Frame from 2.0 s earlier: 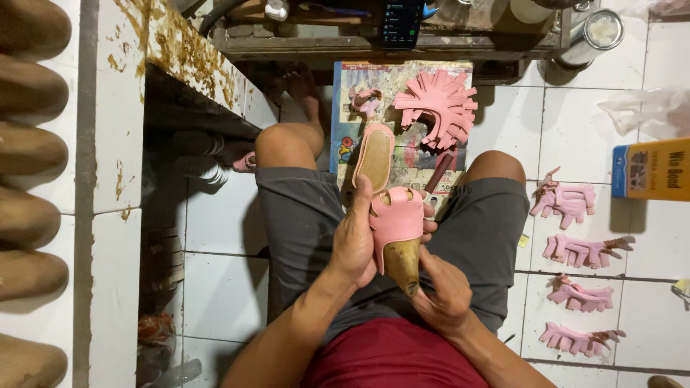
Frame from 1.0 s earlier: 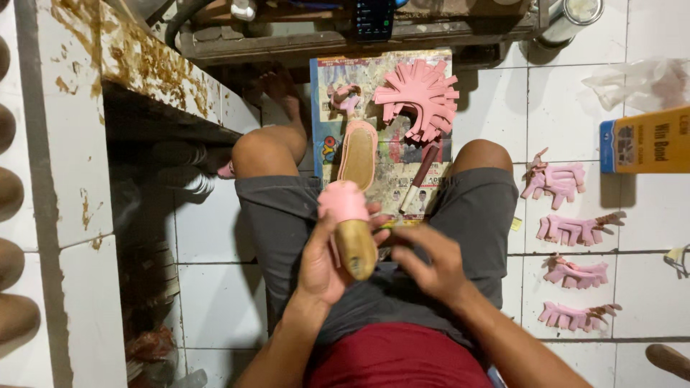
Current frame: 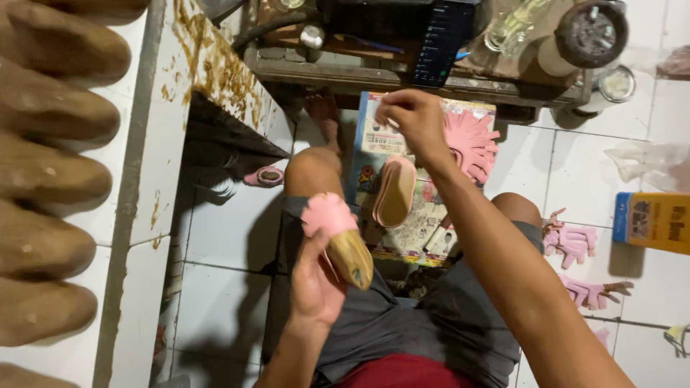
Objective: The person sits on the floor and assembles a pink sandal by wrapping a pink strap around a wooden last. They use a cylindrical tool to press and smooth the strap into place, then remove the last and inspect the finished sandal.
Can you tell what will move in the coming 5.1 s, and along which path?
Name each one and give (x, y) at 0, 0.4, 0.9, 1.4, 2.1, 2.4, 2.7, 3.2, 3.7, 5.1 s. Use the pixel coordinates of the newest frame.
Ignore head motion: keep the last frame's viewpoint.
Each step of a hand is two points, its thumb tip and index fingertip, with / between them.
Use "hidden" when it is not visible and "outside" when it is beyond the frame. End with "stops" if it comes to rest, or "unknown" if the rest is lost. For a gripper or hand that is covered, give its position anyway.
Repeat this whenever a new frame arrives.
wooden last with pink sandal upper: (339, 237) (369, 205) (385, 211) (394, 214) (412, 234) (411, 238) (410, 242) (398, 257) (395, 256) (384, 258)
pink ankle strap: (390, 119) (432, 226) (464, 254) (448, 248) (443, 249) (440, 249) (441, 254) (432, 269) (426, 257) (415, 257)
left hand: (319, 235)/(333, 210) (352, 209)/(362, 200) (372, 211)/(374, 195) (388, 217)/(386, 198) (425, 244)/(415, 215) (421, 245)/(408, 218) (423, 263)/(409, 220) (407, 282)/(402, 245) (398, 257)/(393, 236) (384, 264)/(378, 238)
right hand: (384, 109)/(380, 101) (457, 247)/(458, 228) (466, 275)/(472, 261) (444, 264)/(456, 237) (430, 268)/(448, 232) (432, 269)/(447, 234) (424, 279)/(445, 248) (415, 300)/(436, 265) (415, 287)/(429, 252) (409, 294)/(416, 259)

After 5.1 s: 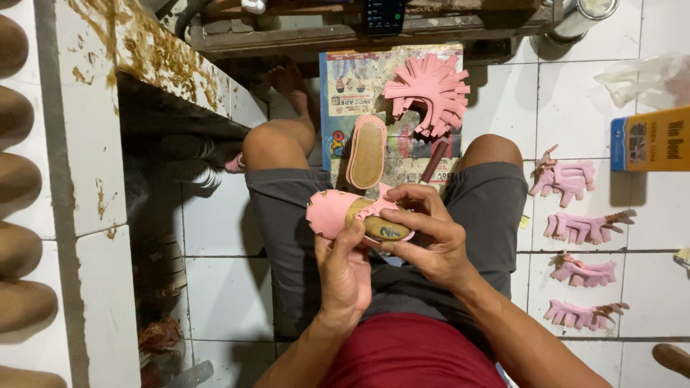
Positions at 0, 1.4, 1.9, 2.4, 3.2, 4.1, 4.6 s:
wooden last with pink sandal upper: (355, 218) (383, 162) (345, 184) (312, 201) (313, 206) (334, 193) (322, 190)
pink ankle strap: (375, 208) (397, 184) (323, 195) (307, 208) (305, 203) (322, 209) (306, 205)
left hand: (354, 223)/(348, 199) (389, 200)/(379, 192) (330, 211)/(321, 202) (310, 208)/(306, 199) (316, 214)/(309, 205) (304, 206)/(296, 202) (311, 217)/(299, 206)
right hand: (385, 249)/(386, 213) (421, 190)/(412, 169) (379, 223)/(383, 201) (313, 199)/(320, 190) (314, 202)/(325, 194) (363, 167)/(362, 131) (353, 197)/(356, 167)

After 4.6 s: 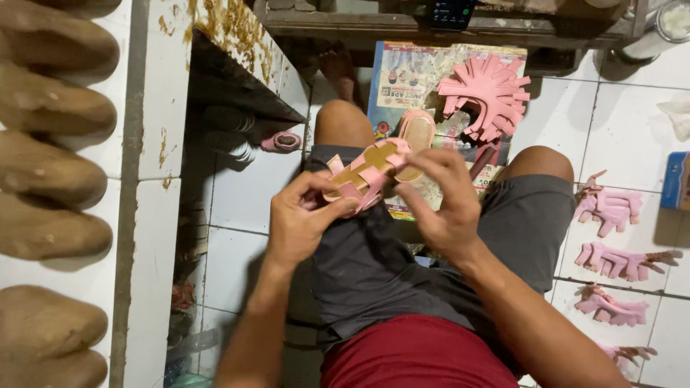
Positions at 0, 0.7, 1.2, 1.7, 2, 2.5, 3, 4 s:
wooden last with pink sandal upper: (367, 176) (358, 194) (365, 210) (376, 221) (406, 196) (415, 156) (410, 184) (368, 193)
pink ankle strap: (348, 189) (352, 199) (359, 218) (364, 228) (401, 224) (413, 168) (409, 202) (360, 203)
left hand: (351, 201)/(340, 189) (359, 214)/(345, 197) (360, 231)/(346, 220) (358, 244)/(342, 232) (370, 216)/(364, 212) (374, 195)/(420, 181) (377, 205)/(412, 195) (360, 211)/(348, 198)
right hand: (399, 186)/(408, 156) (358, 204)/(358, 173) (364, 228)/(360, 183) (370, 209)/(363, 190) (408, 190)/(392, 149) (396, 126)/(391, 137) (401, 154)/(414, 151) (360, 177)/(358, 168)

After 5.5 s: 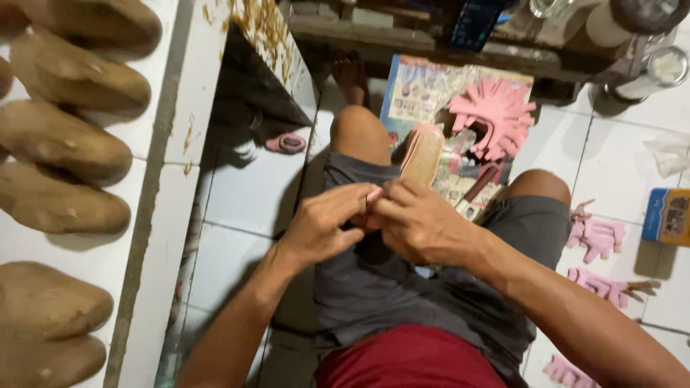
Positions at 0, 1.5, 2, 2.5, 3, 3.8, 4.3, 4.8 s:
wooden last with pink sandal upper: (373, 207) (386, 167) (374, 166) (362, 175) (364, 192) (330, 182) (341, 162) (363, 156)
pink ankle strap: (373, 196) (379, 196) (372, 195) (361, 204) (360, 219) (331, 206) (342, 184) (361, 177)
maroon cylindrical tool with white handle: (475, 189) (475, 189) (475, 189) (475, 189) (475, 189) (488, 171) (484, 175) (456, 161)
left hand: (366, 226)/(370, 195) (381, 193)/(369, 145) (365, 165)/(369, 136) (349, 161)/(360, 145) (366, 175)/(366, 170) (323, 172)/(337, 142) (328, 131)/(341, 118) (357, 127)/(366, 114)
right hand: (386, 229)/(373, 217) (397, 190)/(390, 154) (389, 164)/(378, 133) (387, 156)/(372, 131) (382, 186)/(369, 155) (441, 175)/(468, 163) (486, 180)/(483, 158) (446, 175)/(435, 160)

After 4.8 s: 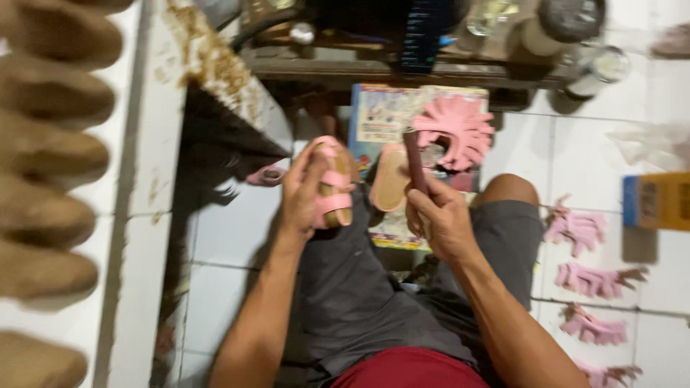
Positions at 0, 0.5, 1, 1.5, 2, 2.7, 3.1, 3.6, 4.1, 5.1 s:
wooden last with pink sandal upper: (332, 183) (336, 180) (335, 182) (338, 182) (338, 186) (338, 185) (337, 188) (340, 188) (333, 189) (338, 204)
pink ankle strap: (333, 204) (334, 205) (336, 207) (336, 207) (340, 206) (341, 207) (340, 209) (342, 208) (334, 208) (333, 234)
maroon cylindrical tool with white handle: (417, 178) (351, 207) (357, 203) (365, 210) (361, 186) (386, 190) (365, 196) (351, 182) (343, 183) (369, 193)
left hand: (321, 158)/(330, 143) (328, 156)/(341, 151) (329, 156)/(343, 155) (330, 156)/(345, 154) (327, 156)/(344, 154) (325, 157)/(344, 159) (324, 162)/(342, 161) (331, 160)/(344, 151) (318, 160)/(339, 159) (357, 210)/(358, 176)
right hand: (413, 192)/(403, 178) (363, 217)/(351, 199) (372, 213)/(359, 194) (377, 220)/(368, 199) (369, 199)/(365, 177) (393, 196)/(388, 176) (373, 208)/(368, 187) (364, 196)/(361, 174) (358, 198)/(355, 178) (382, 200)/(373, 179)

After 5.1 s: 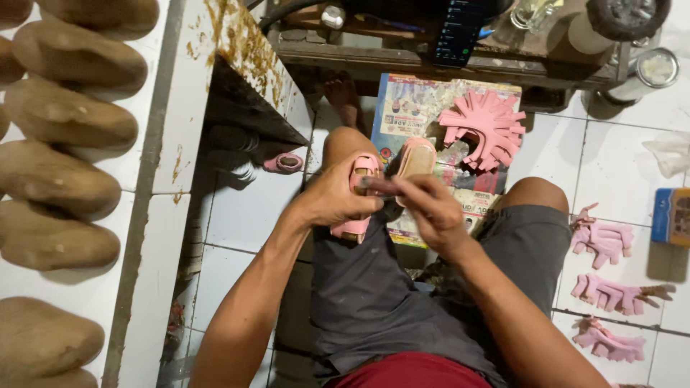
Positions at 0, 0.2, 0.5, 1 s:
wooden last with pink sandal upper: (358, 196) (361, 197) (359, 196) (354, 176)
pink ankle strap: (350, 226) (353, 227) (350, 226) (357, 211)
maroon cylindrical tool with white handle: (392, 188) (401, 187) (410, 184) (415, 178)
left hand: (377, 204)/(380, 169) (379, 205)/(383, 170) (378, 206)/(383, 177) (377, 201)/(375, 149)
right hand: (404, 196)/(397, 173) (410, 200)/(404, 179) (419, 193)/(412, 172) (416, 188)/(411, 164)

